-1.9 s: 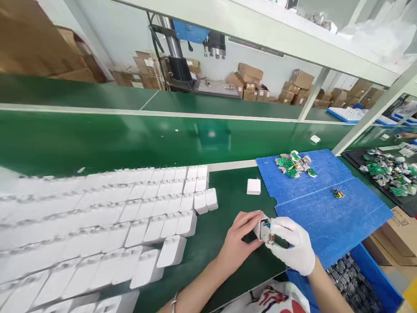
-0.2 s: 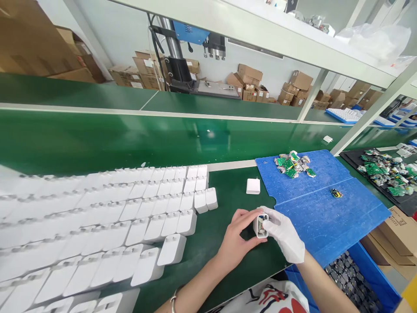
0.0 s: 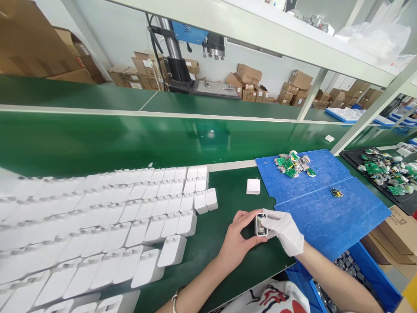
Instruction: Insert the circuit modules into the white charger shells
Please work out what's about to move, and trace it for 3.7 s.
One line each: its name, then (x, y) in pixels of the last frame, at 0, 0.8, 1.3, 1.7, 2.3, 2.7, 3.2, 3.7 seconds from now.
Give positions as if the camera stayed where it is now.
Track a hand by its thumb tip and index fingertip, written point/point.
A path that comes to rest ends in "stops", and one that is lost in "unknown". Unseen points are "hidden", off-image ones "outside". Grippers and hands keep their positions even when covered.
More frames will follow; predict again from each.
white charger shell: (261, 225) (342, 142) stops
white charger shell: (253, 186) (253, 186) (261, 229) (268, 232) (278, 226) (275, 226) (273, 222) (271, 225)
circuit module with yellow and black parts: (336, 192) (336, 192) (336, 192) (336, 192) (322, 201) (308, 206) (286, 225) (274, 228)
left hand: (266, 237)/(263, 210) (243, 214)/(243, 200) (251, 231)/(252, 208) (237, 245)/(262, 227) (256, 236)/(259, 217) (256, 234)/(260, 216) (256, 232)/(263, 213) (256, 234)/(264, 214)

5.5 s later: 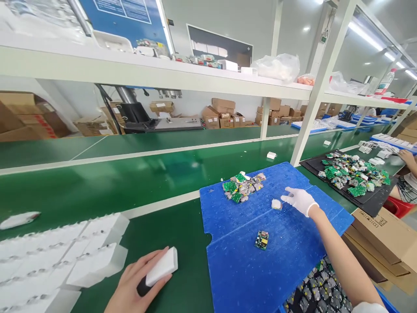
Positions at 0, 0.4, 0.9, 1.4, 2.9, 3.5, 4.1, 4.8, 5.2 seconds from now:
white charger shell: (163, 265) (155, 282) outside hidden hidden hidden hidden hidden hidden
white-covered circuit module: (276, 204) (274, 210) (274, 217) (198, 279) (126, 307) (120, 301) (129, 296) outside outside
left hand: (167, 269)/(169, 249) (170, 273)/(172, 251) (183, 281)/(184, 252) (179, 290)/(183, 266) outside/(96, 295) outside/(129, 275) outside/(123, 279) outside/(127, 290) outside/(128, 286)
right hand: (284, 200)/(284, 189) (271, 217)/(274, 209) (271, 222)/(275, 214) (203, 292)/(196, 281) outside/(115, 298) outside/(101, 299) outside/(128, 285) (102, 310)/(116, 279) (97, 299)/(119, 277)

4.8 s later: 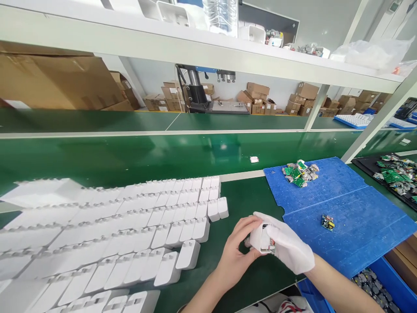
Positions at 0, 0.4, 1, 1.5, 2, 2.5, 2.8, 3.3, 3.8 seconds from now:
white charger shell: (260, 238) (263, 234) (268, 217) (235, 176) (255, 151) stops
white-covered circuit module: (267, 241) (263, 242) (256, 228) hidden hidden hidden hidden hidden hidden
white-covered circuit module: (254, 159) (254, 159) (254, 159) (254, 159) (275, 143) (261, 170) (263, 184) (250, 218) (242, 225)
white charger shell: (223, 207) (223, 207) (223, 207) (223, 207) (224, 205) (243, 219) (247, 222) (248, 222) (250, 228)
left hand: (264, 248)/(264, 224) (263, 250)/(260, 223) (254, 238)/(256, 214) (245, 224)/(244, 205) (230, 218)/(232, 199) (244, 226)/(243, 214) (247, 228)/(248, 210) (254, 230)/(250, 210) (259, 235)/(256, 215)
right hand: (264, 230)/(251, 216) (260, 223)/(252, 216) (257, 220)/(249, 210) (237, 181)/(240, 174) (263, 151)/(266, 148) (264, 170)/(266, 169) (267, 180)/(267, 178) (269, 232)/(263, 215) (261, 236)/(257, 232)

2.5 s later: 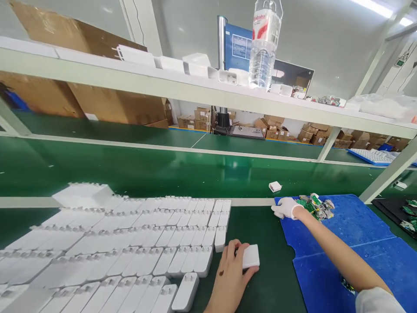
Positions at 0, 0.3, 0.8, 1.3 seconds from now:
white-covered circuit module: (277, 203) (280, 220) (277, 268) (268, 275)
white charger shell: (251, 256) (255, 261) (259, 263) (260, 271)
left hand: (251, 265)/(251, 250) (255, 269)/(257, 244) (265, 275)/(262, 247) (269, 283)/(268, 256)
right hand: (277, 200)/(278, 198) (279, 212)/(280, 209) (283, 282)/(277, 258) (274, 287)/(269, 280)

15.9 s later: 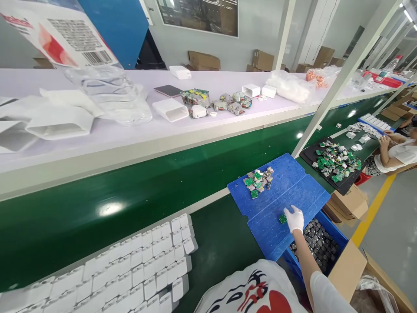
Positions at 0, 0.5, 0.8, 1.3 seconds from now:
circuit module with yellow and black parts: (283, 218) (283, 213) (282, 212) (275, 210)
right hand: (285, 209)/(289, 207) (295, 213)/(301, 209) (279, 216)/(284, 207) (272, 212)/(275, 210)

